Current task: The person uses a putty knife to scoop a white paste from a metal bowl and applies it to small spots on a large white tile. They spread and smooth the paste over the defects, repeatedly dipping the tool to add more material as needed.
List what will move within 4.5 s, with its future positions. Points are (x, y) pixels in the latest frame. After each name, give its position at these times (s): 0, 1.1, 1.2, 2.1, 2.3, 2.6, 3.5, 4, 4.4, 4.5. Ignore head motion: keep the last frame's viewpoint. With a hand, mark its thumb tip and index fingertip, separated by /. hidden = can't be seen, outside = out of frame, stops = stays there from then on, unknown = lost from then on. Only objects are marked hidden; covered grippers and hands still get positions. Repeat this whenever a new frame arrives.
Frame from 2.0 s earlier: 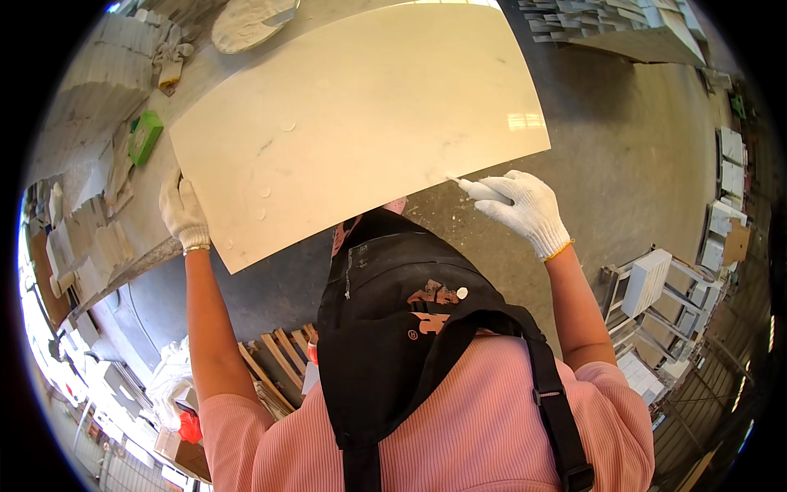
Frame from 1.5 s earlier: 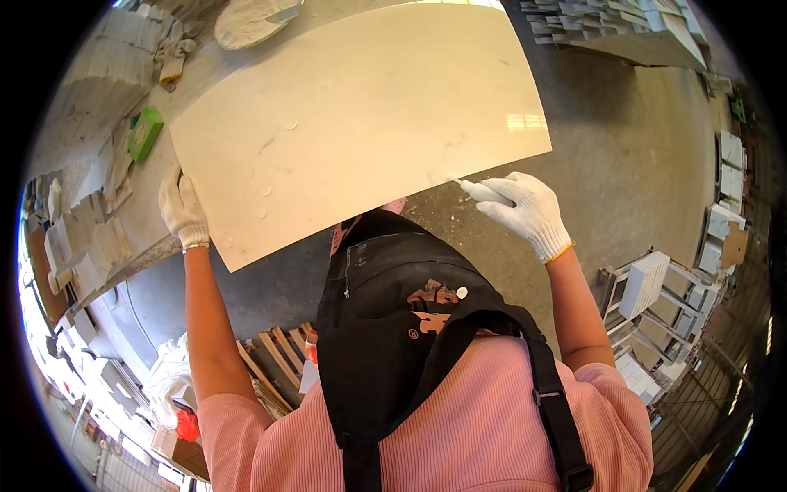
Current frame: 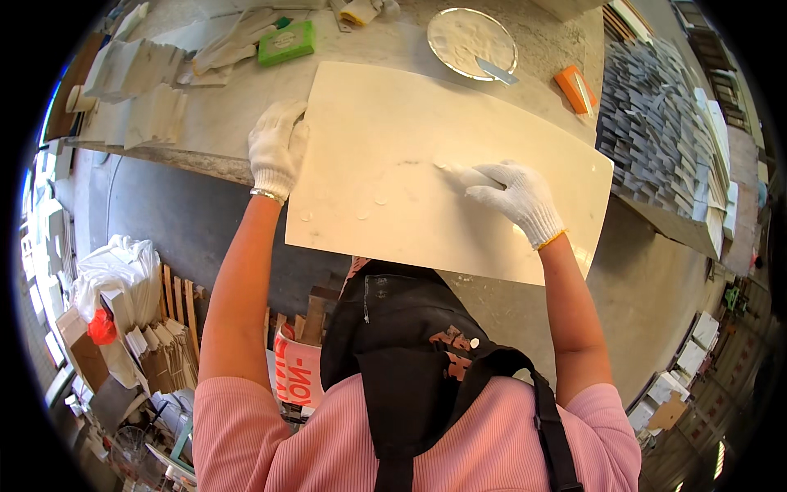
small white squeeze bottle: (471, 177) (470, 177) (470, 177) (477, 176) (503, 176) (508, 176) (510, 175) (509, 175) (507, 179) (504, 181)
right hand: (475, 190)/(478, 175) (474, 190)/(477, 176) (474, 189)/(477, 176) (483, 190)/(483, 173) (498, 189)/(499, 173) (509, 188)/(512, 172) (508, 185)/(512, 173) (508, 187)/(513, 173) (505, 191)/(505, 176) (500, 194)/(500, 177)

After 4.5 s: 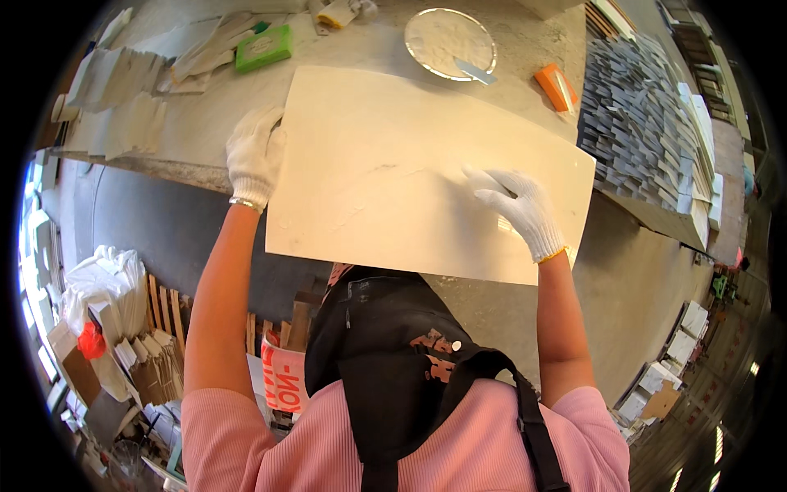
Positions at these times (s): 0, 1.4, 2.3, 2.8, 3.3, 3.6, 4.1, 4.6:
small white squeeze bottle: (484, 182) (396, 208) (396, 209) (398, 209) (398, 211) (381, 218) stops
right hand: (481, 195)/(481, 179) (401, 225)/(406, 204) (401, 222)/(407, 200) (402, 223)/(405, 202) (400, 228)/(403, 205) (389, 231)/(390, 210) stops

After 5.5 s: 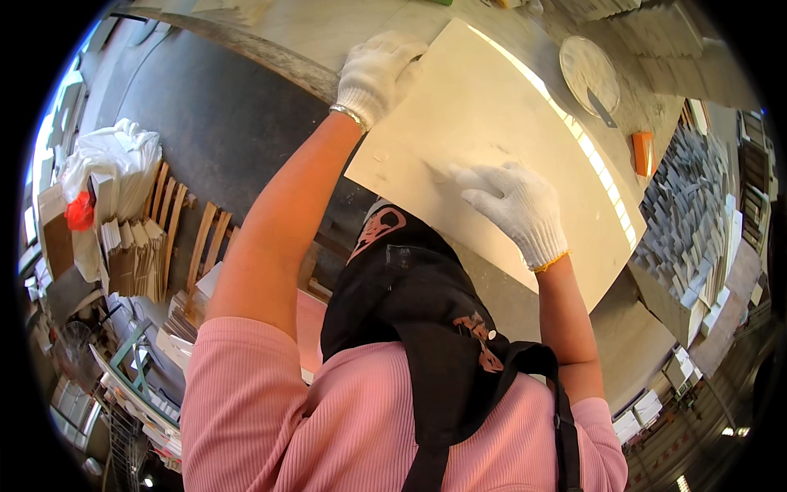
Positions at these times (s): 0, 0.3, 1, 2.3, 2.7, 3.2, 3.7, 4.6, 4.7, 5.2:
small white squeeze bottle: (470, 178) (449, 161) (439, 155) (439, 154) (439, 164) (422, 182) (417, 178) stops
right hand: (472, 193)/(473, 175) (454, 176)/(453, 162) (447, 169)/(449, 155) (445, 169)/(448, 152) (441, 180)/(440, 162) (425, 197)/(431, 176) (418, 194)/(429, 175) stops

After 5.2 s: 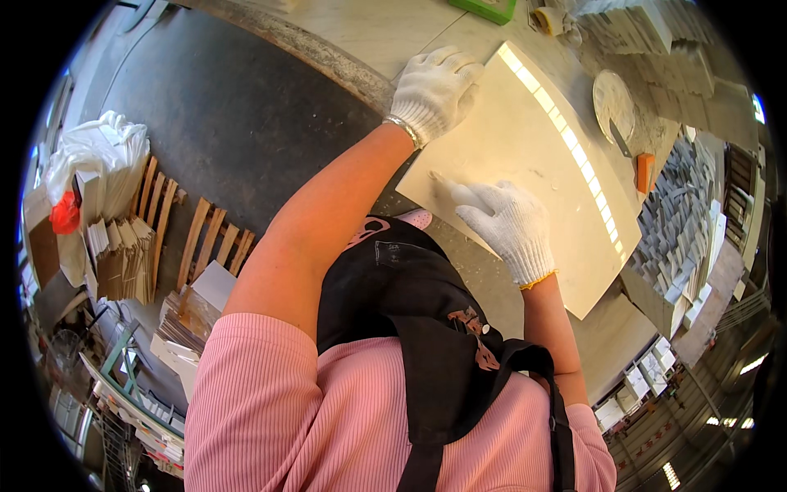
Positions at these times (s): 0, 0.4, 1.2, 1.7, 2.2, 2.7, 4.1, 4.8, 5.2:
small white squeeze bottle: (464, 194) (475, 201) (603, 270) (644, 209) (632, 164) stops
narrow metal scraper blade: (651, 176) (651, 176) (651, 176) (651, 176) (651, 176) (651, 176) (642, 172) (550, 293) (547, 287)
left hand: (472, 87)/(482, 70) (471, 87)/(482, 70) (459, 90)/(469, 69) (440, 85)/(453, 67) (442, 81)/(457, 64) (451, 85)/(465, 69) (436, 79)/(442, 60) (445, 77)/(459, 53) (445, 80)/(462, 57)
right hand: (465, 209)/(470, 192) (477, 217)/(480, 198) (588, 267)/(591, 260) (631, 199)/(627, 203) (623, 175)/(628, 169) (636, 215)/(629, 208) (638, 180)/(639, 179) (540, 301)/(549, 292) (534, 295)/(547, 287)

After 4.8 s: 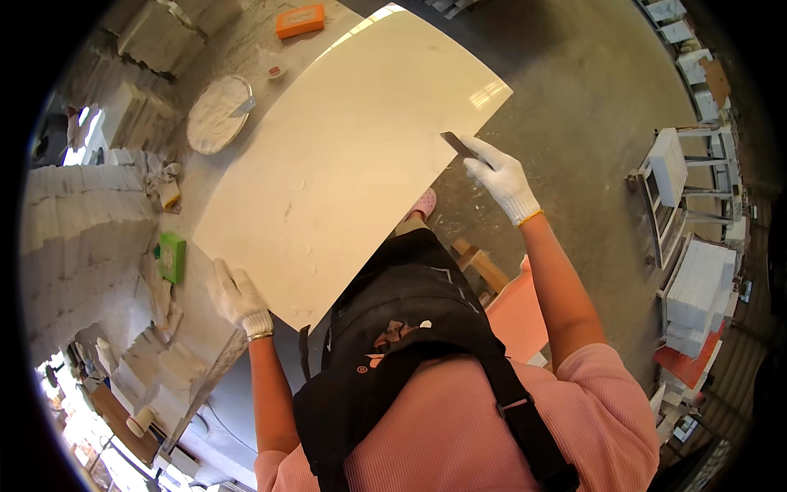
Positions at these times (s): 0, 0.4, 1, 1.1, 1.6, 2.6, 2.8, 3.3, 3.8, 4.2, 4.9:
narrow metal scraper blade: (460, 146) (451, 150) (458, 144) (456, 141) (421, 167) (329, 122) (322, 121) (323, 128) (331, 135) (332, 126) (321, 144)
right hand: (470, 161)/(464, 141) (461, 168)/(455, 145) (467, 162)/(460, 143) (468, 156)/(462, 139) (442, 177)/(435, 159) (349, 128)/(336, 113) (341, 125)/(327, 115) (340, 133)/(329, 122) (349, 144)/(336, 129) (351, 139)/(335, 120) (342, 146)/(322, 135)

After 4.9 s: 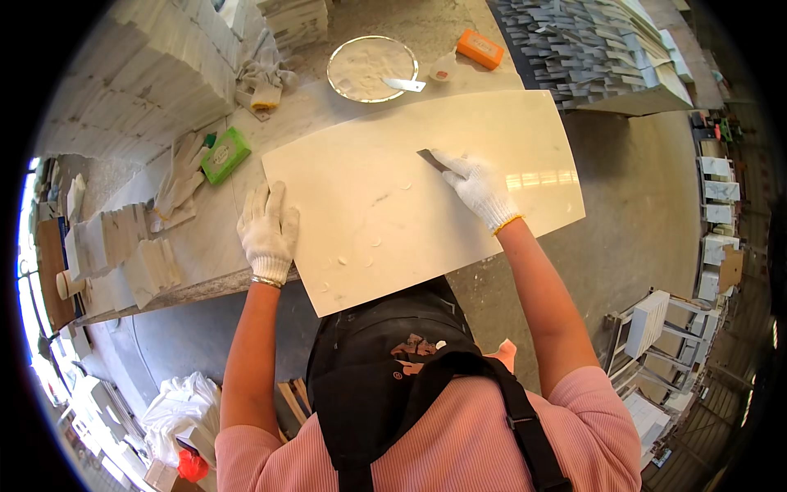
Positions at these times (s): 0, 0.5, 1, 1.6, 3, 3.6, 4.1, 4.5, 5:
narrow metal scraper blade: (434, 161) (436, 149) (432, 152) (425, 172) (416, 183) (415, 173) (410, 179) (409, 175) (408, 226)
right hand: (447, 174)/(436, 153) (446, 158)/(435, 139) (446, 163)/(436, 144) (439, 184)/(428, 159) (430, 197)/(414, 174) (430, 186)/(415, 163) (424, 189)/(407, 170) (421, 189)/(404, 171) (425, 242)/(410, 217)

